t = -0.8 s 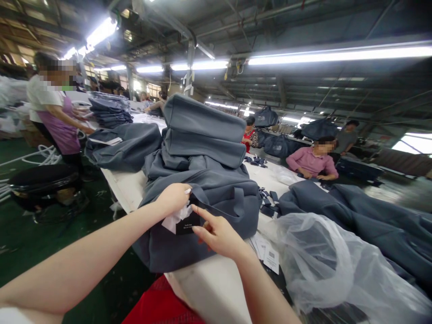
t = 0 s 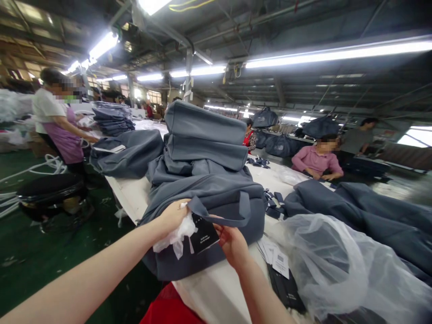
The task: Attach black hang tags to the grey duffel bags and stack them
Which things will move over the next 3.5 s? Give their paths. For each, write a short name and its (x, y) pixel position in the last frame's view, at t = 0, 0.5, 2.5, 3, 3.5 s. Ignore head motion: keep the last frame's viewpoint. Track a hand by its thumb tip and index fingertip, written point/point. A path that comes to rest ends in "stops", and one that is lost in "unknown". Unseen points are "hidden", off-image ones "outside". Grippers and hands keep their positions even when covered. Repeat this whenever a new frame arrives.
grey duffel bag: (203, 225) (205, 228) (133, 218) (97, 95) (132, 123)
black and white hang tags: (203, 235) (205, 227) (83, 204) hidden hidden
crumpled white wrapping: (177, 235) (180, 211) hidden hidden (121, 268)
left hand: (197, 205)/(199, 208) (188, 190)/(192, 193) unknown
right hand: (215, 224)/(209, 223) (208, 226)/(207, 225) (145, 159)/(160, 165) (112, 117)/(117, 122) (149, 249)/(148, 246)

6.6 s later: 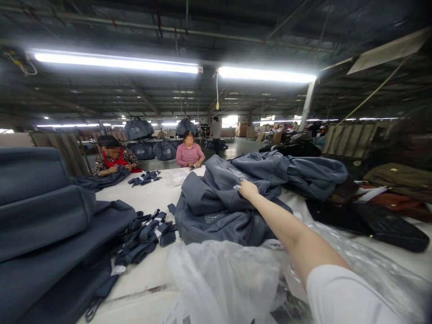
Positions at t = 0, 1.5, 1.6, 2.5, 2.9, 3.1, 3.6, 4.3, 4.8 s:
small white wrapping piece: (238, 186) hidden hidden outside hidden hidden hidden hidden outside

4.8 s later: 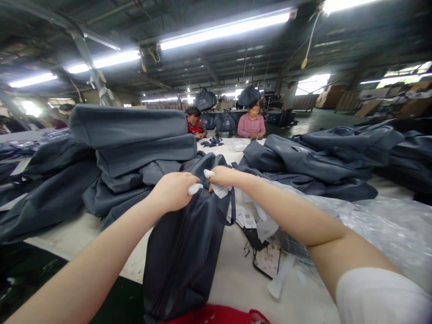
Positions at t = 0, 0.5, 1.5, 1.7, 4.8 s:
grey duffel bag: (188, 238) (188, 239) (183, 231) (185, 232) (169, 214)
crumpled white wrapping: (194, 189) (179, 230) outside (132, 245) hidden
small white wrapping piece: (216, 184) (218, 187) (207, 182) (172, 218) hidden
left hand: (191, 188)/(197, 183) (208, 185)/(207, 185) outside (149, 243)/(132, 226) unknown
right hand: (209, 180)/(212, 186) (213, 180)/(212, 184) (205, 185)/(203, 183) (177, 214)/(177, 211) unknown

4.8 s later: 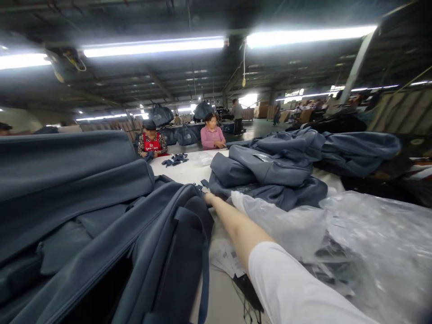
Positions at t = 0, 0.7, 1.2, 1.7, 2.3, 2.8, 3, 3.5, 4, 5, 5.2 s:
grey duffel bag: (135, 261) (135, 261) (135, 261) (152, 300) (164, 260) (167, 252) (167, 253) (164, 254) stops
folded grey shoulder strap: hidden (210, 172) hidden hidden outside outside outside hidden hidden hidden hidden

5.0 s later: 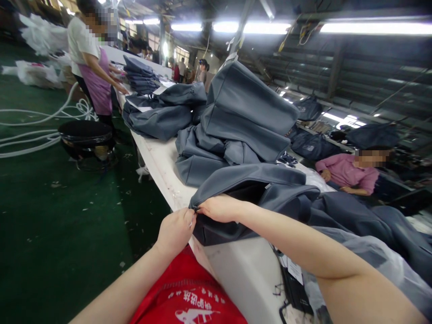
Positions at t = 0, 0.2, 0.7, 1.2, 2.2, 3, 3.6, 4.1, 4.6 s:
grey duffel bag: (243, 200) (242, 200) (245, 199) (251, 204) (258, 210) (278, 210) (270, 217) (253, 201) (302, 221)
crumpled white wrapping: hidden hidden (184, 218) (213, 195) (222, 227) (243, 197) hidden hidden (209, 262)
left hand: (193, 214)/(192, 217) (193, 215)/(192, 217) (191, 213)/(189, 213) (217, 195)/(211, 178) (228, 224)/(229, 204) (258, 206)/(255, 205) (295, 183)/(285, 185) unknown
right hand: (198, 210)/(202, 212) (199, 211)/(201, 214) (206, 219)/(206, 203) (218, 220)/(212, 213) (255, 225)/(253, 213) (290, 218)/(284, 201) (293, 207)/(294, 183) (292, 188)/(294, 186) (304, 220)/(299, 213)

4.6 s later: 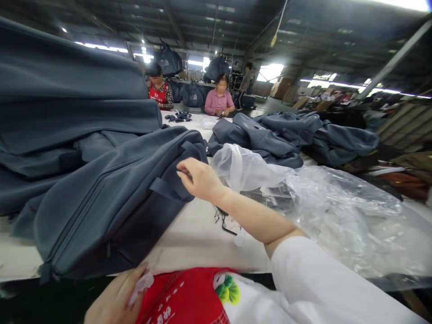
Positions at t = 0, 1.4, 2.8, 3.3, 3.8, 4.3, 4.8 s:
black and white hang tags: hidden (196, 227) (190, 236) (186, 240) (190, 242) (185, 265) (167, 269)
crumpled white wrapping: (142, 286) hidden (180, 235) (176, 233) (181, 233) (178, 247) (156, 255)
left hand: (137, 286)/(143, 269) (187, 219)/(192, 219) (190, 234)/(190, 237) (184, 228)/(180, 226) (186, 229)/(188, 220) (186, 245)/(188, 246) (175, 237)/(179, 250)
right hand: (179, 173)/(176, 169) (196, 206)/(198, 209) (193, 226)/(202, 233) (194, 229)/(200, 236) (191, 219)/(195, 231) (201, 198)/(206, 219) (178, 240)/(168, 234)

